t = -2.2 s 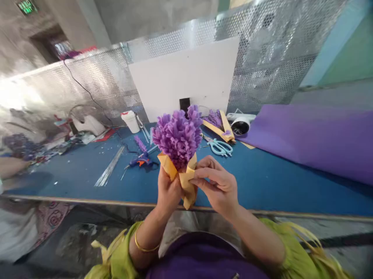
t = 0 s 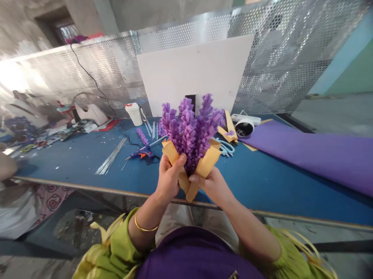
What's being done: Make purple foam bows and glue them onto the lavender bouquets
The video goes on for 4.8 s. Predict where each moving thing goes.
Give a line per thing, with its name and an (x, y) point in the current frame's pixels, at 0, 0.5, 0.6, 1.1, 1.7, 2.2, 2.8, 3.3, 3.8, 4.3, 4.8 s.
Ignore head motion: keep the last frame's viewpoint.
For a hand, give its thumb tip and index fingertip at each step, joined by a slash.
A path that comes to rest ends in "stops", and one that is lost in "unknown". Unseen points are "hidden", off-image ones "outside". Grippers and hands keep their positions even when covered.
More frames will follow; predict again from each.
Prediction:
lavender bouquet in tan paper wrap: (190, 149) (183, 142) (185, 144) (193, 146) (183, 146) (186, 141) (185, 140) (181, 146) (192, 147) (189, 144) (183, 137)
left hand: (184, 154)/(180, 148) (185, 149)/(178, 143) (187, 151)/(178, 144) (188, 148)/(181, 139) (178, 146)/(173, 140) (184, 150)/(177, 139) (188, 159)/(185, 148) (175, 150)/(171, 142) (190, 158)/(189, 152) (192, 156)/(187, 147) (194, 171)/(187, 164)
right hand: (188, 178)/(187, 167) (185, 191)/(182, 188) (189, 192)/(188, 176) (209, 129)/(214, 115) (205, 131)/(211, 112) (188, 143)/(196, 137) (183, 151)/(183, 152) (201, 159)/(215, 131) (189, 176)/(187, 174) (189, 181)/(186, 181) (184, 180)/(185, 181)

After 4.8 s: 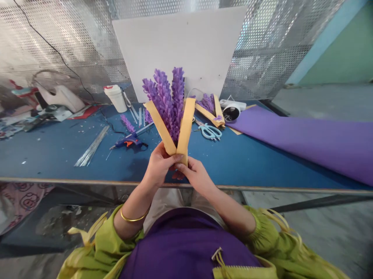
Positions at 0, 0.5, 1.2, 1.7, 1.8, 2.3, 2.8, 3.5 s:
lavender bouquet in tan paper wrap: (172, 120) (178, 122) (177, 128) (180, 122) (180, 123) (182, 133) (186, 139) (198, 136)
stack of purple foam sheets: (303, 141) (303, 141) (303, 141) (303, 141) (303, 141) (303, 141) (303, 141) (334, 126)
left hand: (184, 154)/(177, 148) (188, 151)/(183, 143) (179, 143)/(182, 142) (182, 146)/(190, 145) (175, 140)/(188, 147) (184, 154)/(181, 143) (184, 158)/(178, 145) (202, 151)/(196, 142)
right hand: (174, 164)/(175, 165) (183, 159)/(181, 167) (199, 151)/(181, 164) (179, 163)/(179, 168) (182, 162)/(181, 166) (180, 157)/(182, 166) (193, 164)/(196, 158) (352, 155)/(372, 152)

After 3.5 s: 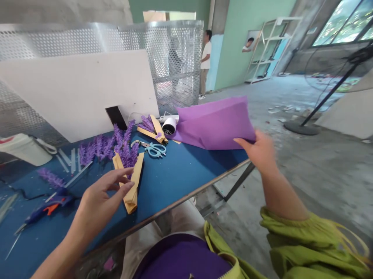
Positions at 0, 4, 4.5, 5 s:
stack of purple foam sheets: (216, 124) (198, 104) (192, 117) (188, 118)
left hand: (133, 181)/(132, 171) (179, 94)/(178, 92) unknown
right hand: (234, 137)/(241, 132) (220, 120)/(221, 115) (204, 129)/(204, 125) (210, 124)/(212, 128)

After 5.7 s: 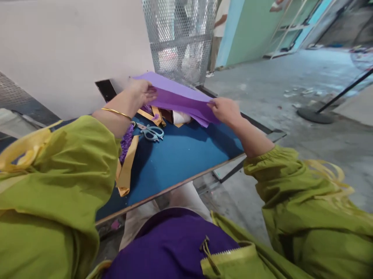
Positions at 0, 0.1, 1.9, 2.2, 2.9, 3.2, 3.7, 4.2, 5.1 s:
stack of purple foam sheets: (178, 96) (176, 97) (141, 101) (141, 101) (141, 101) (173, 103) (181, 97) (182, 99) (186, 103)

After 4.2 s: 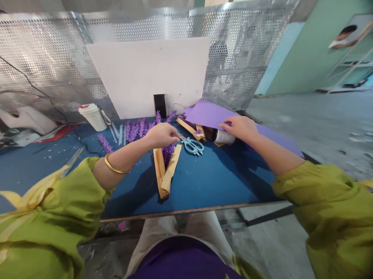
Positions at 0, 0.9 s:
right hand: (222, 125)/(225, 125) (195, 146)/(197, 145)

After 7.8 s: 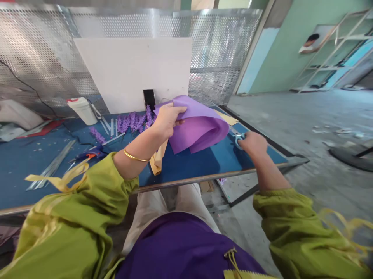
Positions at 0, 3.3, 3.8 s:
stack of purple foam sheets: (195, 124) hidden (88, 128)
light blue scissors: (238, 138) (243, 145) (243, 145)

